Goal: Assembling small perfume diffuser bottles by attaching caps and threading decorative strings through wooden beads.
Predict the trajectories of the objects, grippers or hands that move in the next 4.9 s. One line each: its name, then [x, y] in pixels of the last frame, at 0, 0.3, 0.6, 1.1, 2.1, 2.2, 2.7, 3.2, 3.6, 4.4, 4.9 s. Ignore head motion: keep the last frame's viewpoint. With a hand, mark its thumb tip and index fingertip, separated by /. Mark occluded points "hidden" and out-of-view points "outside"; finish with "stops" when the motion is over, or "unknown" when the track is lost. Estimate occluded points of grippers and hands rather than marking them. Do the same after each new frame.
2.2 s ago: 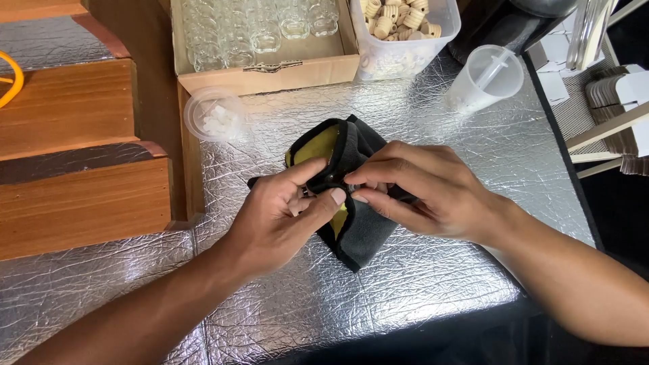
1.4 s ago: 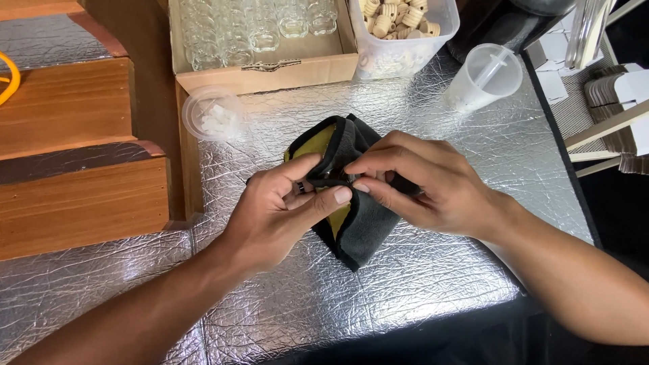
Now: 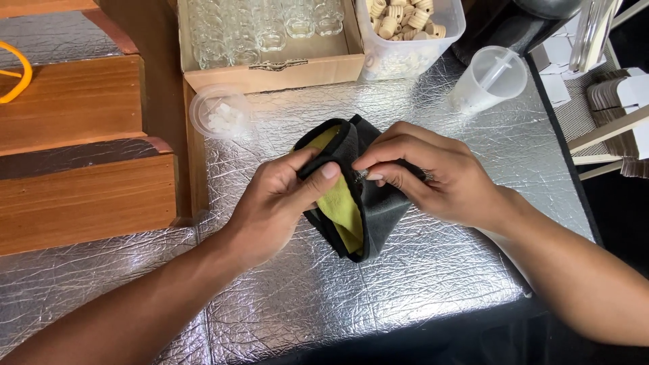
gray and yellow cloth: [353, 193] [354, 190] [358, 189] [357, 191] [352, 204] [353, 212] [360, 204] [356, 214] [342, 220] [353, 211] [348, 209]
small glass bottle of amber perfume: [358, 176] [358, 177] [384, 125] [383, 101] [374, 100] stops
left hand: [333, 174]/[350, 170] [329, 169]/[345, 170] [318, 164]/[325, 185] [330, 185]/[350, 148] [333, 193]/[357, 158] [336, 196]/[363, 176] [346, 191]/[342, 170] [336, 189]/[327, 194] [304, 195]/[286, 201] [377, 246]/[363, 192] [365, 221]/[353, 173]
right hand: [372, 180]/[358, 163] [376, 174]/[364, 159] [418, 121]/[413, 106] [397, 98]/[398, 88] [374, 143]/[350, 129] [374, 164]/[373, 164] [407, 169]/[414, 159] [400, 177]/[397, 178] [383, 189]/[387, 196] [381, 183]/[377, 177] [401, 142]/[417, 157]

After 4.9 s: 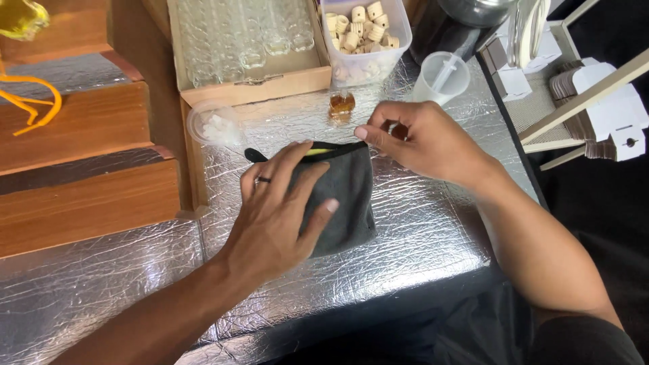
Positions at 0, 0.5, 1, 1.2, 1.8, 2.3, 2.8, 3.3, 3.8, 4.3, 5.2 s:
gray and yellow cloth: [327, 198] [324, 202] [322, 203] [322, 202] [318, 198] [256, 260] [186, 296] [191, 299] stops
small glass bottle of amber perfume: [342, 104] [342, 104] [342, 104] [342, 104] [342, 104] [346, 108] [329, 110] [331, 112] [328, 117] [329, 118] [350, 151]
left hand: [331, 202]/[324, 165] [300, 169]/[295, 161] [298, 166]/[297, 154] [296, 165]/[287, 157] [366, 221]/[367, 173] [300, 301]/[308, 244] [222, 332]/[232, 278] [317, 121]/[325, 88] [320, 107]/[339, 72] [319, 114]/[333, 81] [342, 143]/[366, 117]
right hand: [359, 137]/[375, 149] [356, 166]/[363, 133] [357, 160]/[348, 141] [357, 160]/[350, 139] [352, 164]/[363, 157] [358, 121]/[357, 92] [339, 118]/[338, 96] [344, 118]/[341, 101] [346, 124]/[339, 109] [344, 119]/[339, 104] [351, 100]/[347, 117]

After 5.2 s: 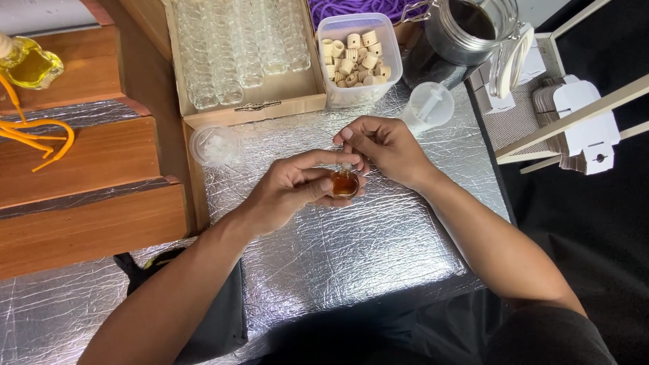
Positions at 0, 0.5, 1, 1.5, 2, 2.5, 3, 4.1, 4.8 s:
small glass bottle of amber perfume: [344, 184] [327, 165] [306, 146] [327, 172] [333, 178] [328, 169] [316, 155] [317, 153] [299, 137]
wooden bottle cap: hidden hidden hidden hidden hidden [328, 44] [340, 133] [340, 137] [340, 143]
left hand: [337, 181]/[359, 155] [319, 165]/[336, 139] [299, 149]/[306, 116] [322, 176]/[335, 146] [327, 181]/[344, 152] [323, 173]/[338, 143] [309, 156]/[323, 126] [309, 155]/[324, 124] [292, 141]/[298, 106]
right hand: [346, 133]/[342, 147] [344, 134]/[340, 148] [347, 132]/[341, 147] [376, 97]/[363, 102] [331, 45]/[328, 36] [337, 46]/[335, 37] [341, 142]/[342, 134] [342, 143]/[331, 132] [338, 152]/[329, 142]

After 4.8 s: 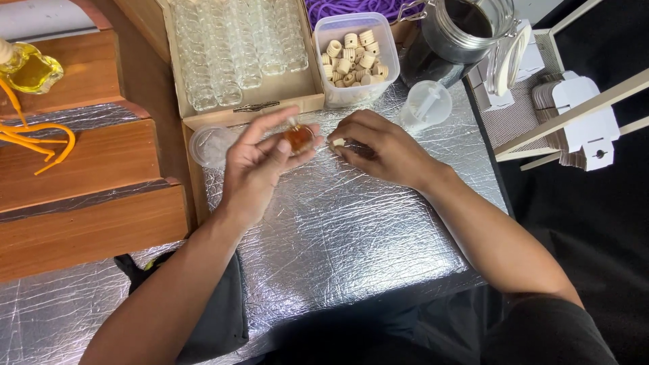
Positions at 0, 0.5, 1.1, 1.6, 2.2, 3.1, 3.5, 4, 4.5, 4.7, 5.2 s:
small glass bottle of amber perfume: [297, 138] [291, 133] [301, 146] [311, 158] [302, 147] [307, 161] [302, 158] [316, 166] [277, 136] [293, 146] [302, 147]
wooden bottle cap: [338, 143] [333, 149] [329, 156] stops
purple cord: hidden hidden hidden hidden hidden hidden hidden [319, 3] [330, 66] [338, 125] [324, 228]
left hand: [290, 142]/[296, 107] [282, 138]/[286, 101] [293, 151]/[299, 117] [305, 160]/[315, 128] [294, 152]/[299, 117] [301, 172]/[311, 136] [297, 169]/[301, 130] [313, 175]/[322, 141] [268, 142]/[270, 104] [282, 150]/[289, 113] [291, 150]/[300, 113]
right hand: [337, 152]/[328, 142] [342, 155]/[327, 141] [340, 176]/[324, 154] [335, 173]/[337, 159] [335, 175]/[329, 156] outside [344, 6]/[342, 13] outside [346, 79]/[343, 72] [353, 136]/[349, 134] [341, 236]/[340, 234]

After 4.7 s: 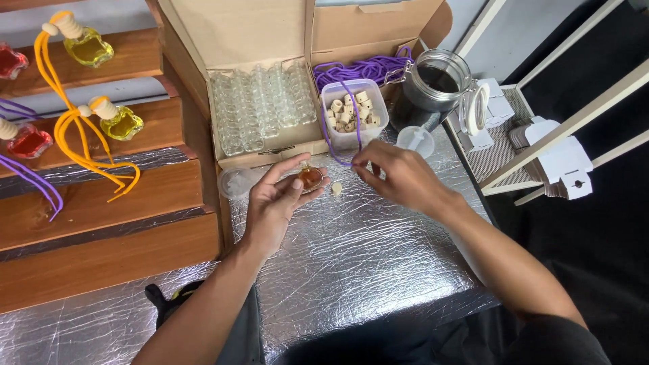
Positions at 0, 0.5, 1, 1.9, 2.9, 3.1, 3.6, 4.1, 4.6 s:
small glass bottle of amber perfume: [309, 178] [316, 179] [300, 170] [295, 172] [306, 173] [303, 171] [308, 176] stops
purple cord: [344, 163] [335, 250] [338, 254] [349, 254] [350, 275] stops
left hand: [301, 181]/[306, 154] [308, 181]/[314, 154] [294, 172]/[295, 146] [288, 176]/[287, 148] [304, 183]/[305, 161] [298, 180]/[302, 157] [299, 179]/[313, 163] stops
right hand: [357, 171]/[353, 169] [351, 255]/[349, 253] [355, 194]/[355, 191] [359, 206]/[357, 207] [350, 235]/[346, 234] [351, 235]/[346, 233] [353, 233]/[346, 231] [349, 194]/[345, 186] [341, 197]/[334, 183]

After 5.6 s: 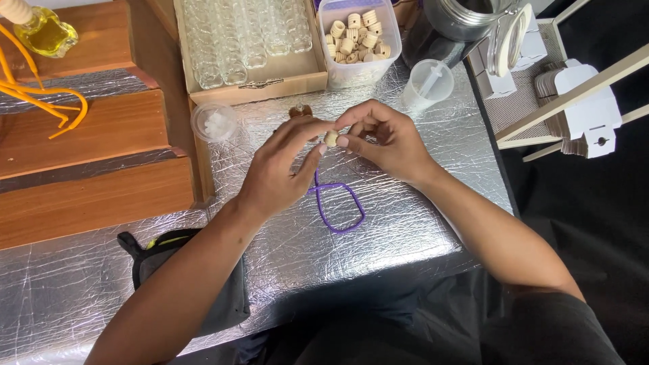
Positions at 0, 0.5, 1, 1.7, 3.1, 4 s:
wooden bottle cap: [332, 138] [323, 130] [298, 111] [301, 113] [317, 135] [320, 143]
purple cord: [342, 230] [342, 230] [341, 224] [349, 211] [355, 211] [354, 217]
left hand: [320, 144]/[335, 126] [321, 141]/[322, 120] [288, 110]/[296, 97] [289, 113]/[299, 99] [304, 129]/[322, 120] [310, 142]/[324, 128]
right hand: [339, 141]/[336, 120] [340, 142]/[338, 123] [319, 185]/[311, 180] [325, 156]/[318, 146] [362, 129]/[360, 125] [354, 136]/[347, 129]

